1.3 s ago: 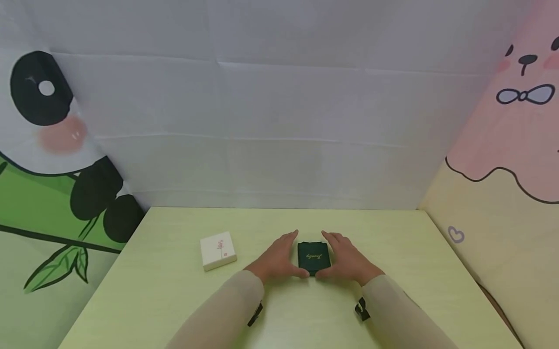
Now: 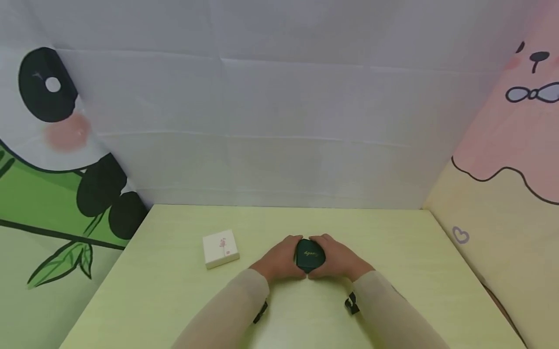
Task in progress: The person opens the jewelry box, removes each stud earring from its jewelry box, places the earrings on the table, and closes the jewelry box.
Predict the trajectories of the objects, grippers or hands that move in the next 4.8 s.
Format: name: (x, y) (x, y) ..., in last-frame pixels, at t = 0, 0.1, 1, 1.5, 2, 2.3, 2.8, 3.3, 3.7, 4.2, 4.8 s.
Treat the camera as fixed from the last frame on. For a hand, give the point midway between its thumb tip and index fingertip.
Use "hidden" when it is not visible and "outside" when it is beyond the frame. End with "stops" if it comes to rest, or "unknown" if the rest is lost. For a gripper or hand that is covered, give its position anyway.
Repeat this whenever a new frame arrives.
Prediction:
green jewelry box lid with gold lettering: (310, 254) (309, 254) (290, 265) (289, 267) (289, 271) (289, 271) (290, 271) (290, 270) (291, 268) (292, 267) (293, 264)
left hand: (297, 254) (295, 254) (275, 265) (274, 267) stops
right hand: (301, 256) (300, 255) (281, 265) (279, 267) (279, 271) (277, 272) (277, 272) (277, 271) (278, 270) (279, 268) (281, 265)

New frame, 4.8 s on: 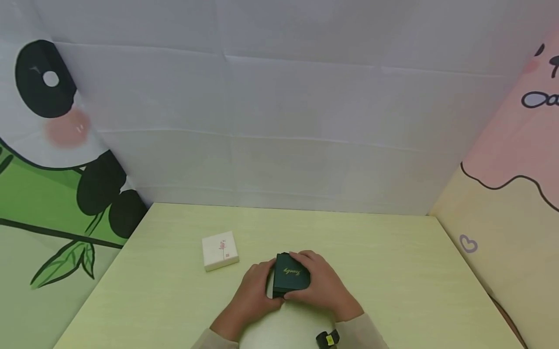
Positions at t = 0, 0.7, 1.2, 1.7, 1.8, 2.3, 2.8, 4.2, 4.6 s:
green jewelry box lid with gold lettering: (292, 271) (297, 269) (313, 261) (339, 245) (341, 244) stops
dark jewelry box base with black insert: (276, 294) (280, 291) (289, 280) stops
right hand: (279, 271) (285, 269) (303, 261) (329, 245) (331, 244) (331, 246) (332, 247) (312, 256) (292, 267)

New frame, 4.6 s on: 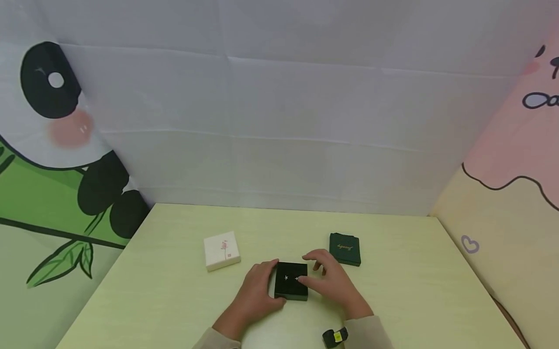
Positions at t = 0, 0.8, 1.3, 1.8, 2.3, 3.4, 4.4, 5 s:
small stud earring: (296, 279) (296, 279) (296, 279) (296, 279) (297, 279) (296, 279) (309, 270) (326, 262)
right hand: (293, 267) (288, 274) (287, 275) (287, 276) (287, 279) (289, 279) (302, 269) (319, 262)

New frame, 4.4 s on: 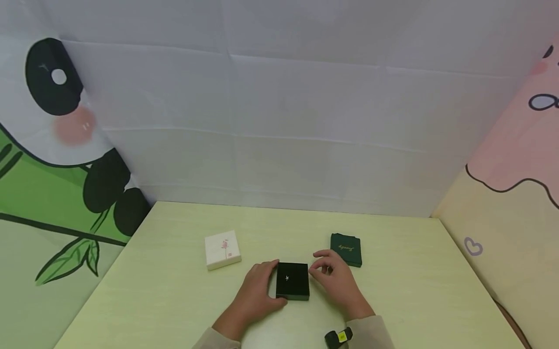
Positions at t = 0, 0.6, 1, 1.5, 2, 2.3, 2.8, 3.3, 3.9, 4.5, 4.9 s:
small stud earring: (309, 270) (327, 263) (328, 263) (326, 267) (327, 269) (328, 269) hidden hidden hidden hidden (330, 270)
right hand: (303, 269) (319, 263) (321, 263) (319, 266) (319, 269) (319, 269) (320, 262) (305, 265) (284, 267) (283, 268) (279, 270)

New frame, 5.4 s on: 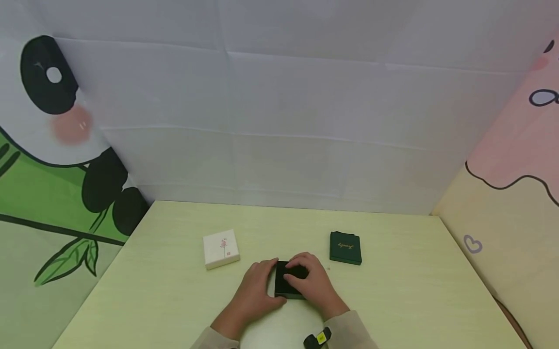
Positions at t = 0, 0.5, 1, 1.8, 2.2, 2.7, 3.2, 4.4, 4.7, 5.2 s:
small stud earring: hidden hidden (285, 276) (286, 278) (286, 277) (288, 276) (298, 269) (316, 265) stops
right hand: (277, 270) (277, 273) (277, 275) (279, 277) (280, 277) (282, 275) (292, 269) (310, 265) stops

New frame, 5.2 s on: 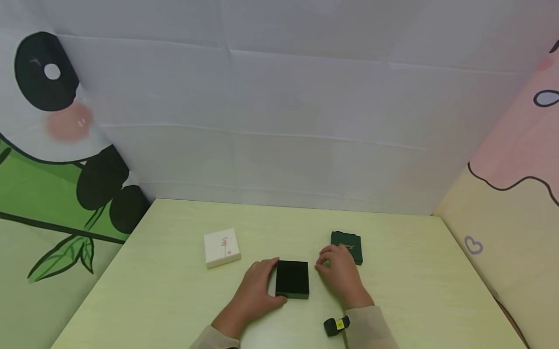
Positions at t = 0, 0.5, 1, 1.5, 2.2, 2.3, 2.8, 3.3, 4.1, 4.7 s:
green jewelry box lid with gold lettering: (348, 244) (348, 244) (348, 244) (348, 244) (348, 244) (348, 244) (348, 244) (339, 254) (338, 255) (335, 252)
right hand: (309, 265) (309, 265) (309, 261) (311, 264) (331, 252) (335, 250) (337, 248) (329, 253) (327, 253) (324, 250)

